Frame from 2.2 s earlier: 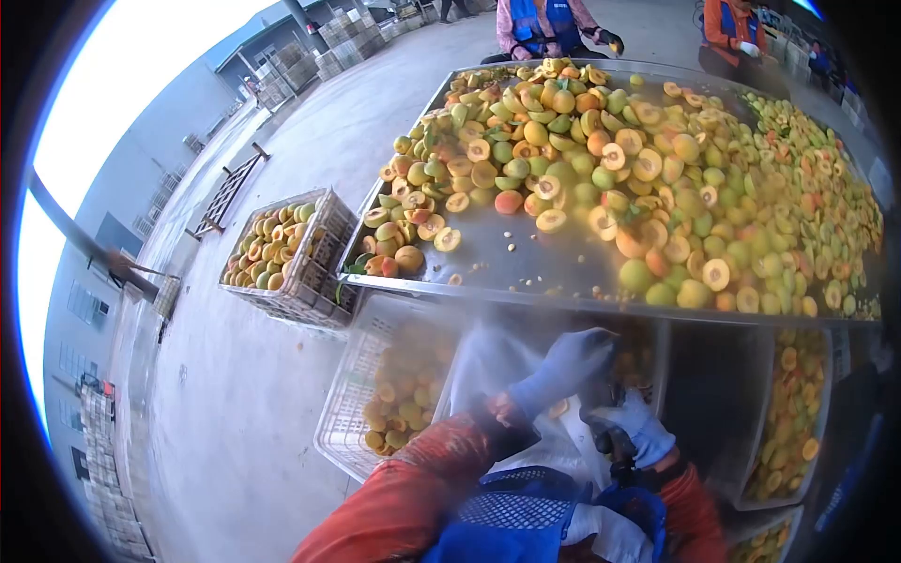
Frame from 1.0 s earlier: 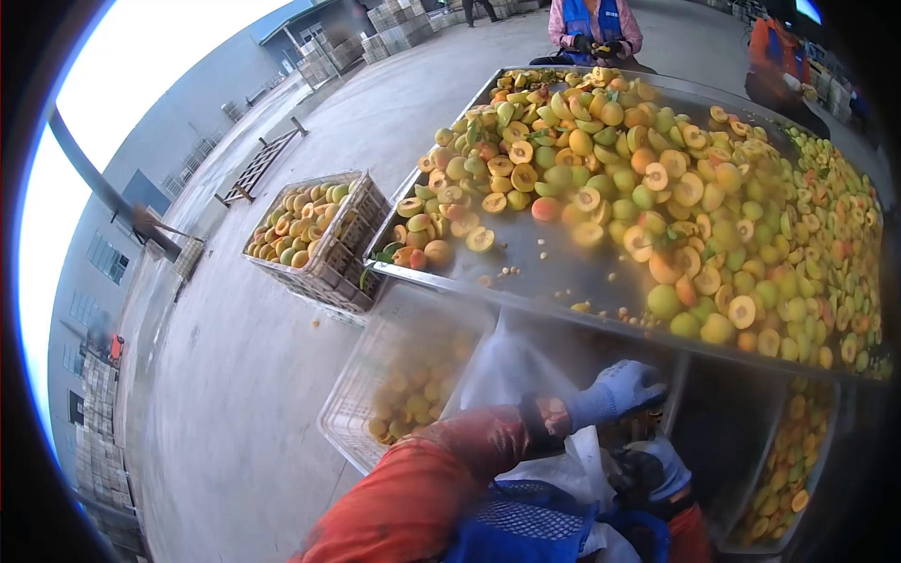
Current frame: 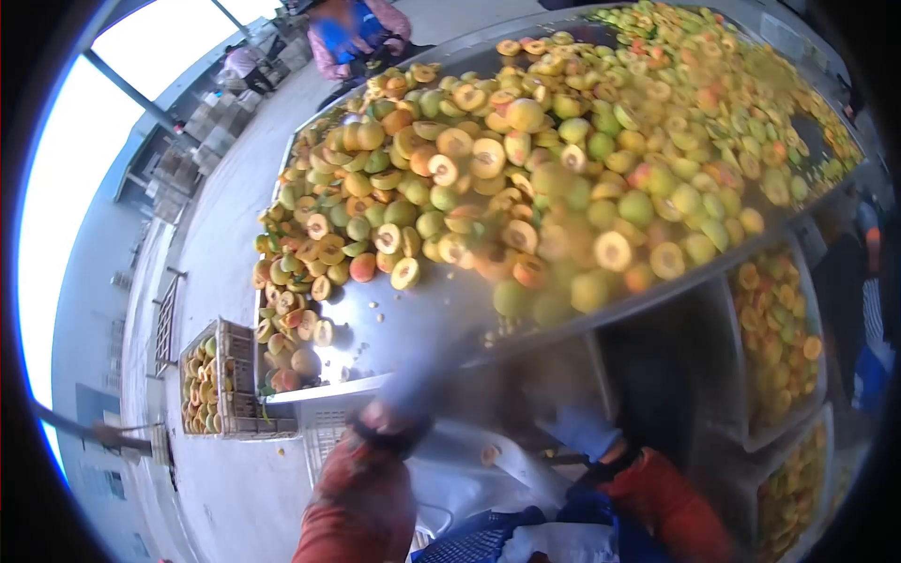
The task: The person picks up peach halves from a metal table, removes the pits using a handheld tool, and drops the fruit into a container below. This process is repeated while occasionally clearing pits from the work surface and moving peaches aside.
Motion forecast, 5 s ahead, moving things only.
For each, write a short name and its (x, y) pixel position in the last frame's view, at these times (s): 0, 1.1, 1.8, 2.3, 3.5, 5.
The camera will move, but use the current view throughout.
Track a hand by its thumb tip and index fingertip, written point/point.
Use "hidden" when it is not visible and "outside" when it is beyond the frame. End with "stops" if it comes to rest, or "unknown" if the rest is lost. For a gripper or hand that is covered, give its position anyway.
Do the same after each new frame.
metal pitting tool: hidden (490, 415) hidden hidden hidden (525, 432)
yellow-green peach half: (512, 297) (455, 391) (454, 409) (460, 430) (485, 414) (402, 400)
left hand: (475, 335)/(467, 303) (435, 393)/(458, 374) (461, 440)/(446, 392) (471, 451)/(460, 404) (490, 426)/(496, 398) (421, 405)/(401, 376)
right hand: (536, 415)/(545, 398) (486, 431)/(492, 409) (468, 460)/(484, 445) (486, 468)/(499, 450) (477, 506)/(486, 506) (520, 462)/(501, 455)

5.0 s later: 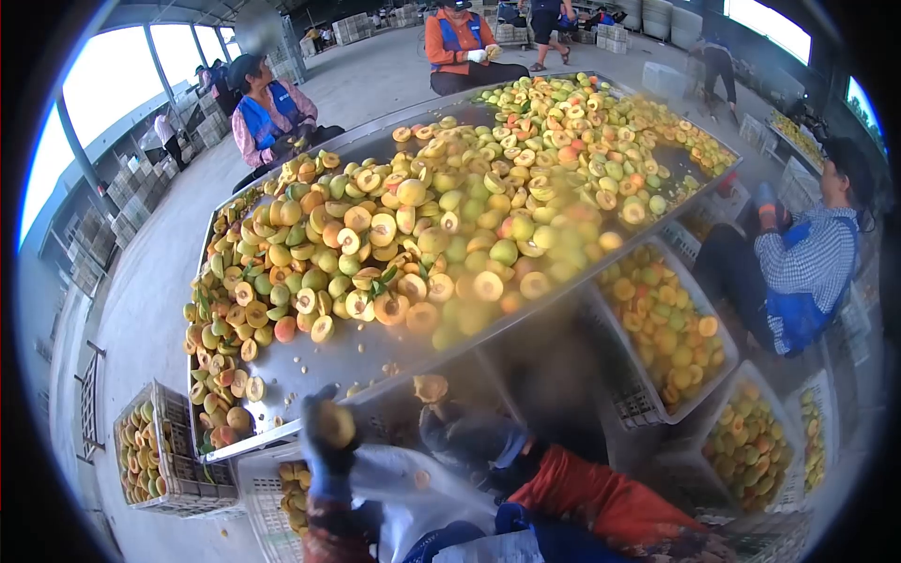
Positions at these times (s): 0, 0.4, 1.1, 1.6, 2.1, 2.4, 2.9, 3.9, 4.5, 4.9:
orange peach half: (422, 318) (422, 318) (381, 335) hidden hidden hidden hidden (393, 433) stops
left hand: (352, 420)/(331, 398) (319, 395)/(313, 380) (383, 337)/(380, 322) (382, 435)/(382, 420) (375, 437)/(383, 424) (375, 432)/(386, 422) (392, 419)/(390, 410) (400, 431)/(386, 411) (388, 429)/(385, 411) (397, 438)/(388, 418)
right hand: (439, 435)/(423, 435) (455, 424)/(455, 410) (460, 438)/(450, 416) (412, 462)/(416, 445) (421, 472)/(425, 454) (415, 477)/(418, 464) (411, 462)/(417, 449) (418, 465)/(424, 454) (402, 479)/(396, 466) (407, 465)/(404, 454)

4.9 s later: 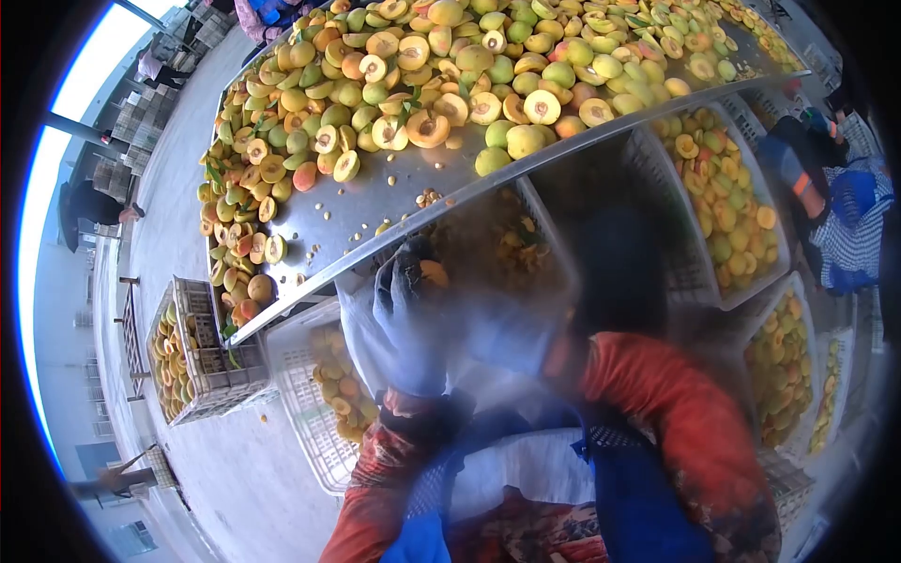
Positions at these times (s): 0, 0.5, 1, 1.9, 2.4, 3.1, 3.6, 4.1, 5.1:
metal pitting tool: hidden hidden hidden hidden hidden (491, 242) (504, 230) (486, 228) (465, 309)
orange peach half: (432, 274) (444, 264) (450, 273) (455, 254) (458, 243) hidden hidden hidden hidden
large orange peach half: (428, 128) (428, 128) (428, 128) (428, 128) (428, 128) (428, 128) (441, 136) (376, 208) hidden
left hand: (432, 280)/(421, 254) (436, 261)/(433, 233) (430, 238)/(439, 241) (464, 234)/(464, 243) (444, 202)/(455, 211) (314, 253)/(309, 243) (444, 140)/(432, 125) (363, 193)/(374, 180) (415, 263)/(413, 247)
right hand: (443, 318)/(440, 304) (454, 320)/(451, 316) (466, 335)/(480, 346) (463, 314)/(475, 329) (453, 304)/(462, 313) (506, 260)/(510, 249) (508, 251)/(509, 222) (500, 238)/(509, 227) (464, 311)/(473, 298)

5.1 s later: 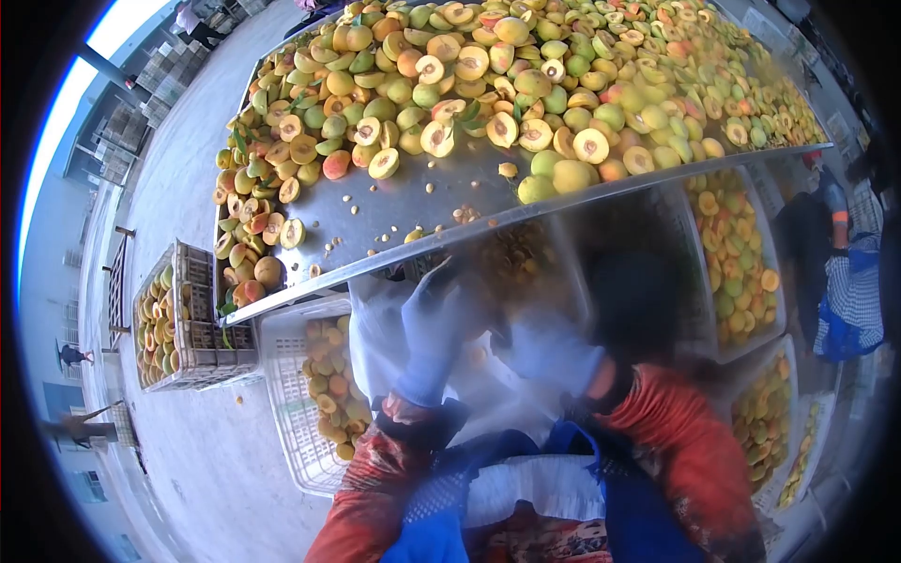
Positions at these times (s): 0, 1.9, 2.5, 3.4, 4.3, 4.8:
metal pitting tool: (498, 332) (516, 287) (518, 290) hidden hidden hidden
yellow peach half with pit: (384, 163) (384, 163) (400, 162) hidden (454, 291) (474, 288)
left hand: (459, 279)/(456, 262) (307, 364)/(296, 351) (413, 176)/(392, 161) (421, 289)/(423, 267) (446, 289)/(443, 265) (478, 285)/(471, 263)
right hand: (498, 334)/(507, 323) (517, 310)/(527, 295) (512, 304)/(523, 291) (464, 337)/(471, 314) (457, 346)/(457, 315) (476, 336)/(475, 324)

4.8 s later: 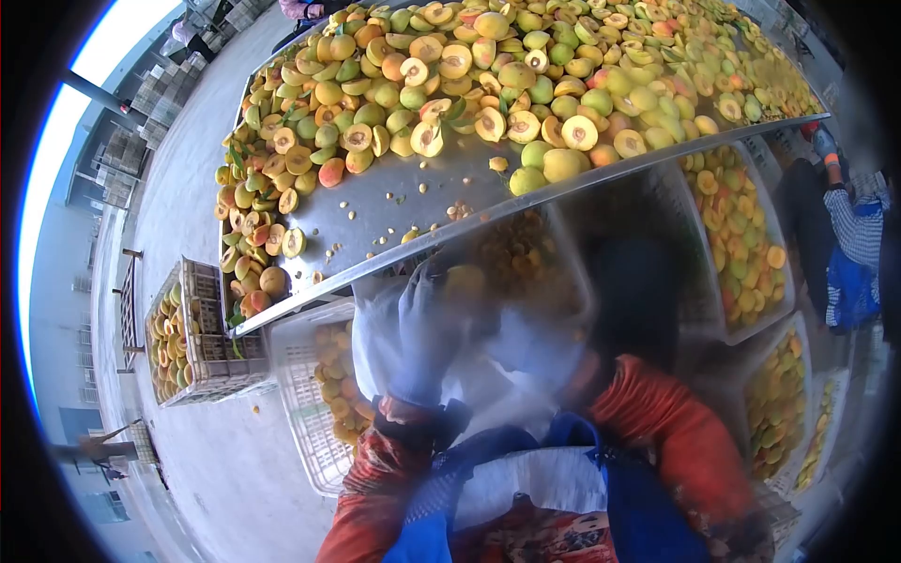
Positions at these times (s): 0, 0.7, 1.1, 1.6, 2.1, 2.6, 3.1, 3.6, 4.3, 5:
metal pitting tool: hidden (496, 318) (518, 272) (516, 276) (513, 206) (489, 256) (507, 255) hidden hidden (519, 265)
pale yellow peach half: (427, 138) (427, 138) (427, 138) (456, 120) (462, 167) (472, 246) (427, 271) (472, 269) (496, 264) (463, 278)
left hand: (467, 280)/(459, 258) (446, 251)/(453, 243) (305, 280)/(303, 268) (454, 140)/(435, 109) (483, 227)/(494, 207) (471, 270)/(472, 257) (408, 256)/(423, 244) (463, 290)/(459, 259) (486, 286)/(477, 254) (459, 282)/(454, 262)
right hand: (470, 330)/(470, 319) (496, 348)/(482, 336) (526, 292)/(533, 279) (516, 292)/(529, 284) (495, 236)/(489, 211) (490, 272)/(497, 259) (515, 275)/(523, 259) (483, 291)/(484, 286) (506, 301)/(519, 283) (521, 285)/(530, 274)

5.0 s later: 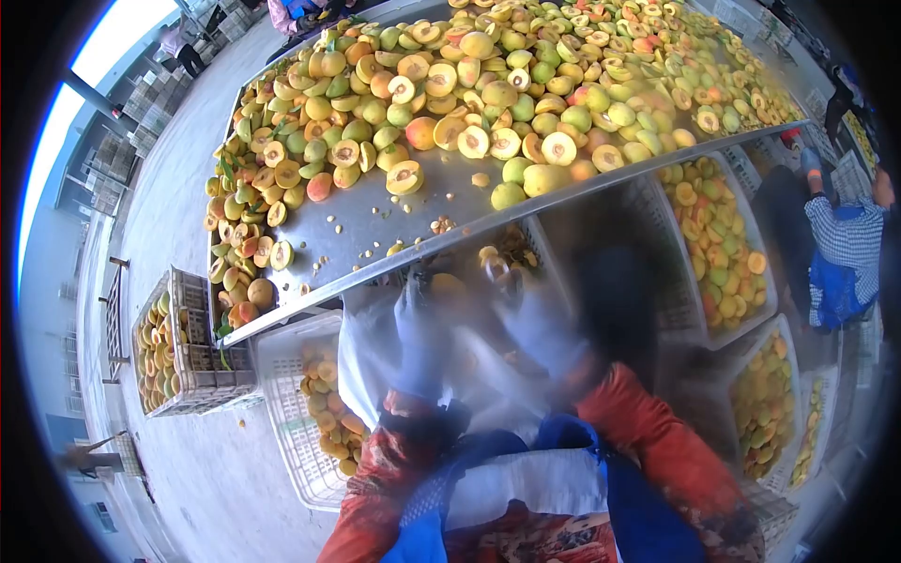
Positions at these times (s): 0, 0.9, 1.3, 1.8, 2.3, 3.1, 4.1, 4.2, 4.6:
metal pitting tool: (500, 274) (477, 340) hidden hidden hidden (496, 265) hidden hidden hidden
yellow peach half with pit: (404, 177) (404, 177) (404, 177) (404, 177) (404, 177) (382, 212) hidden hidden hidden
left hand: (443, 292)/(438, 273) (456, 293)/(456, 276) (452, 288)/(450, 274) (463, 271)/(466, 262) (309, 367)/(290, 346) (376, 199)/(394, 195) (447, 284)/(442, 267) (449, 286)/(446, 267) (462, 271)/(455, 259)
right hand: (503, 294)/(511, 284) (483, 336)/(489, 310) (468, 360)/(463, 341) (479, 365)/(482, 368) (510, 296)/(511, 293) (497, 290)/(490, 260) (465, 352)/(477, 351) (466, 360)/(477, 370) (478, 359)/(478, 372)

